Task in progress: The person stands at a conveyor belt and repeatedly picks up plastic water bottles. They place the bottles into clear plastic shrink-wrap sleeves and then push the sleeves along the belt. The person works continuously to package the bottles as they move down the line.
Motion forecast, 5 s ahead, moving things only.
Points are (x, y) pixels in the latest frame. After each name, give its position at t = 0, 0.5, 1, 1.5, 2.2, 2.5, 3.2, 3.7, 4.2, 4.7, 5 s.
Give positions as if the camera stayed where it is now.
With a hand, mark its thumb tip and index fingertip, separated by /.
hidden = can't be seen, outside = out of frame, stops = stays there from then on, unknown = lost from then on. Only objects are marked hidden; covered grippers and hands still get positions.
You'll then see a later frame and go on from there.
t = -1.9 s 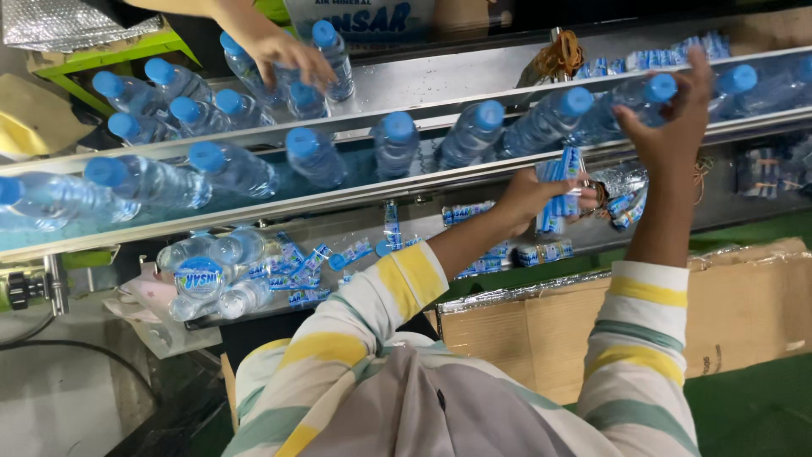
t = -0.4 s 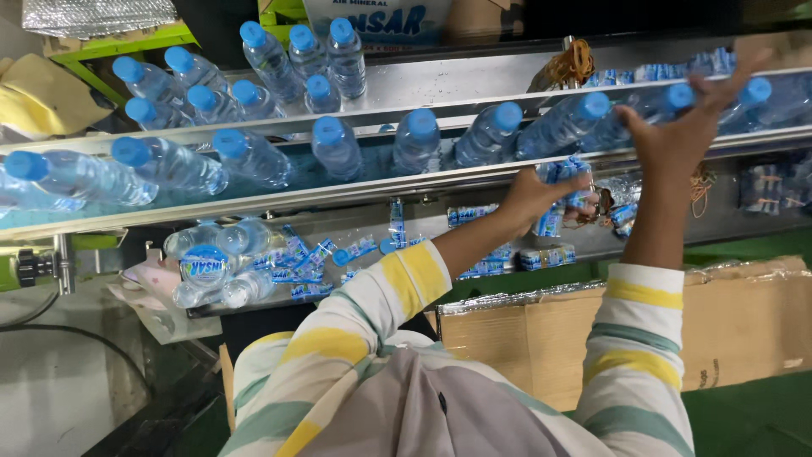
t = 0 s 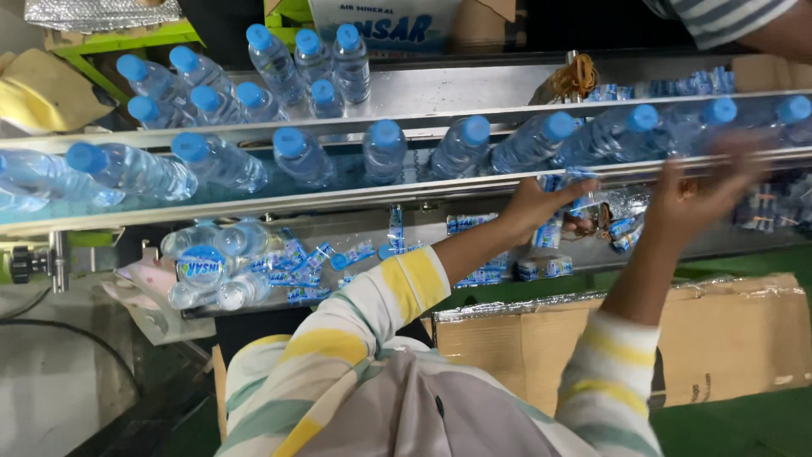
bundle of blue label sleeves: (558, 207) (547, 231) (557, 218) (543, 244) (535, 220) (520, 237) (547, 211) (417, 243) (526, 227) (533, 214) (527, 237)
blue label sleeve: hidden hidden hidden hidden (558, 214) (611, 109) hidden hidden hidden hidden hidden
blue label sleeve: hidden hidden hidden hidden hidden hidden hidden hidden hidden (549, 214) (594, 133)
left hand: (590, 183)/(537, 178) (565, 209)/(575, 220) (586, 196)/(545, 209) (562, 216)/(570, 227) (567, 193)/(536, 201) (533, 223)/(548, 228) (565, 181)/(521, 197) (412, 243)/(418, 252) (545, 209)/(553, 213) (561, 187)/(538, 210) (550, 194)/(552, 222)
right hand: (673, 160)/(759, 152) (607, 113)/(623, 117) (632, 160)/(709, 134) (597, 136)/(605, 134) (566, 208)/(572, 210) (603, 118)/(611, 126) (638, 155)/(688, 146) (583, 125)/(585, 128) (580, 146)/(661, 100) (553, 211)/(560, 207) (590, 148)/(595, 146)

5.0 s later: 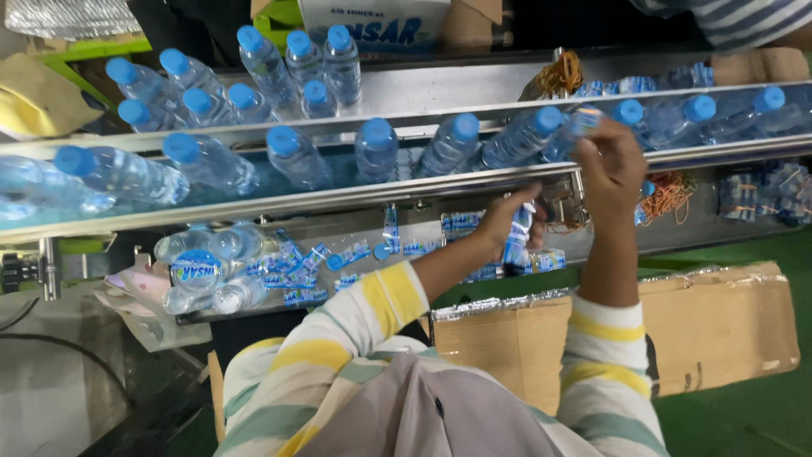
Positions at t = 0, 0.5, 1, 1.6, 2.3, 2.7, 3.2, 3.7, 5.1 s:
bundle of blue label sleeves: (519, 231) (511, 209) (510, 226) (533, 203) (536, 215) (524, 210) (526, 225) (531, 204) (530, 198)
left hand: (539, 187)/(542, 215) (529, 186)/(498, 180) (534, 187)/(538, 213) (557, 175)/(543, 182) (554, 161)/(562, 198) (539, 190)/(544, 179) (555, 179)/(556, 208) (553, 182)/(559, 190) (546, 176)/(504, 178)
right hand: (577, 141)/(581, 138) (541, 132)/(644, 79) (608, 137)/(613, 139) (600, 123)/(697, 64) (613, 148)/(626, 150) (556, 138)/(641, 73) (612, 144)/(620, 142) (587, 116)/(642, 80) (602, 122)/(707, 89)

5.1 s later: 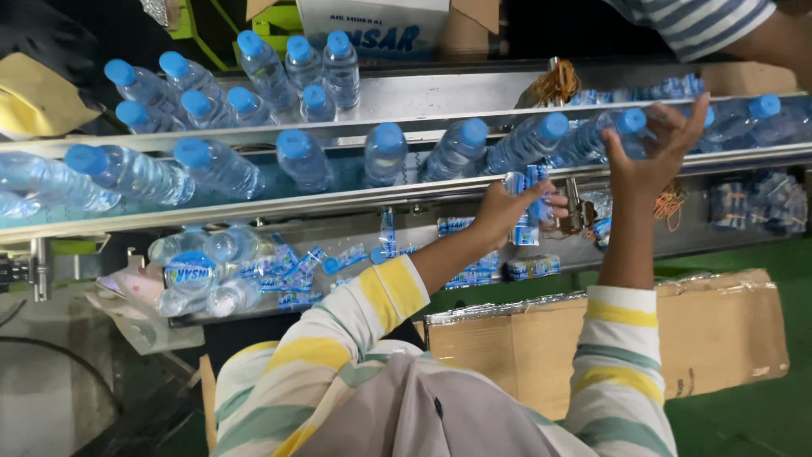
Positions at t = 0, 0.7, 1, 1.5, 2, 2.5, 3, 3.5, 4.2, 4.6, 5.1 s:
bundle of blue label sleeves: (529, 203) (550, 201) (534, 221) (537, 201) (540, 201) (523, 210) (503, 219) (482, 218) (465, 231) (486, 217) (484, 230)
left hand: (545, 181)/(502, 183) (576, 180)/(540, 193) (565, 189)/(564, 213) (554, 181)/(548, 199) (561, 171)/(549, 190) (537, 198)/(545, 184) (528, 179)/(528, 205) (500, 208)/(491, 199) (476, 209)/(491, 215) (499, 200)/(511, 193) (508, 184)/(513, 212)
right hand: (600, 129)/(705, 98) (608, 169)/(640, 170) (616, 130)/(618, 135) (598, 130)/(698, 92) (571, 179)/(580, 180) (544, 147)/(612, 90) (551, 143)/(565, 147) (499, 146)/(585, 108) (520, 130)/(545, 121) (537, 126)/(632, 82) (537, 167)/(548, 166)

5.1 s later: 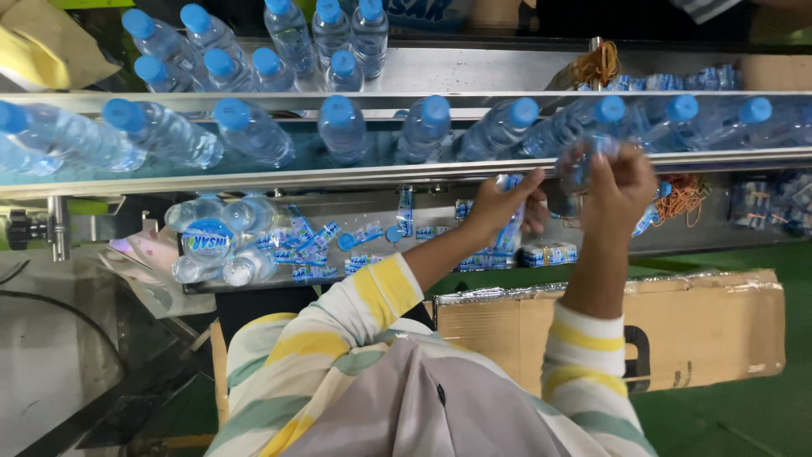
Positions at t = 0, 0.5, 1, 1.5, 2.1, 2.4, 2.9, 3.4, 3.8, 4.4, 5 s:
bundle of blue label sleeves: (510, 216) (506, 199) (495, 216) (500, 217) (492, 213) (478, 221) (461, 208) (415, 227) (412, 211) (398, 222) (333, 226)
blue label sleeve: hidden hidden hidden hidden (550, 174) (552, 116) hidden hidden hidden hidden hidden
blue label sleeve: hidden hidden hidden hidden hidden hidden (480, 204) (497, 120) hidden hidden hidden
left hand: (541, 170)/(541, 198) (535, 180)/(499, 170) (520, 175)/(519, 203) (517, 195)/(532, 187) (518, 174)/(516, 197) (490, 206)/(506, 202) (459, 183)/(455, 195) (429, 212)/(442, 207) (428, 189)/(437, 206) (413, 194)/(425, 206) (334, 208)/(346, 211)
right hand: (578, 153)/(590, 153) (522, 125)/(593, 81) (588, 148)/(594, 155) (573, 129)/(652, 76) (572, 160)/(581, 170) (527, 104)/(546, 103) (475, 193)/(487, 198) (483, 115)/(500, 86) (503, 122)/(593, 102) (459, 117)/(464, 122) (450, 162)/(491, 141)

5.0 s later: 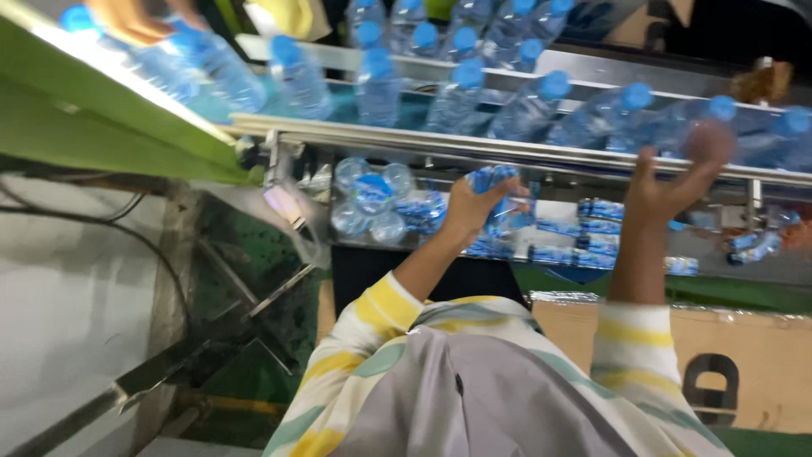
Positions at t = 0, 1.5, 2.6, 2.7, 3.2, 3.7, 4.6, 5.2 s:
bundle of blue label sleeves: (504, 199) (534, 184) (524, 193) (522, 196) (515, 204) (518, 208) (541, 191) (533, 182)
blue label sleeve: hidden hidden (643, 94) (634, 79) hidden hidden hidden hidden
left hand: (514, 181)/(517, 188) (566, 147)/(558, 166) (544, 149)/(553, 178) (541, 173)/(549, 183) (529, 181)/(543, 193) (532, 191)/(549, 199) (571, 156)/(569, 177) (556, 159)/(559, 169)
right hand: (652, 149)/(708, 131) (604, 152)/(609, 161) (637, 110)/(641, 119) (629, 96)/(636, 100) (675, 95)/(681, 103) (737, 106)/(759, 99) (625, 127)/(639, 134) (608, 122)/(718, 75)

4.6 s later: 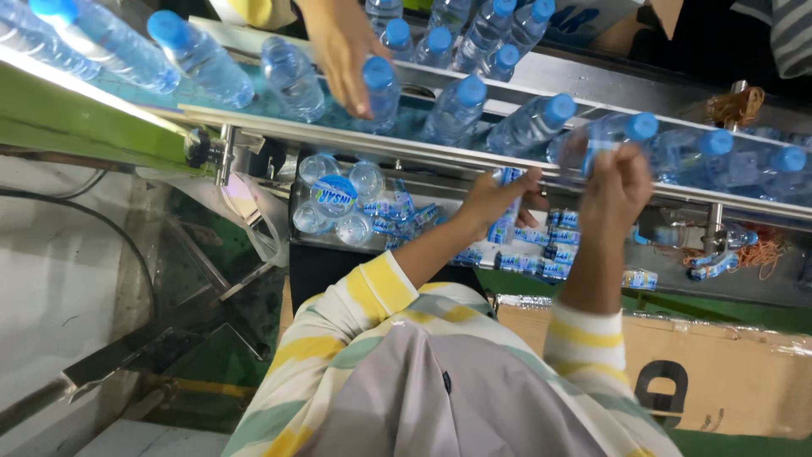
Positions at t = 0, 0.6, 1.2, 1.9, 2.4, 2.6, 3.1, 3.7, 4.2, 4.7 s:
bundle of blue label sleeves: (506, 203) (498, 194) (500, 213) (464, 197) (431, 202) (446, 195) (465, 195) (455, 208) (483, 201) (448, 206)
blue label sleeve: hidden hidden hidden (481, 204) (500, 103) hidden hidden hidden hidden hidden
blue label sleeve: hidden hidden hidden hidden hidden hidden hidden hidden (499, 197) (517, 111)
left hand: (538, 170)/(535, 190) (521, 174)/(525, 182) (531, 181)/(524, 205) (478, 176)/(468, 187) (443, 192)/(458, 179) (462, 177)/(470, 167) (485, 167)/(455, 188) (467, 196)/(486, 183) (488, 178)/(482, 186) (471, 196)/(470, 196)
right hand: (591, 148)/(604, 157) (579, 135)/(687, 102) (625, 137)/(627, 141) (465, 201)/(475, 191) (484, 100)/(494, 79) (487, 116)/(544, 60) (519, 168)/(592, 141) (548, 116)/(574, 95) (495, 195)/(507, 192) (493, 113)/(527, 82)

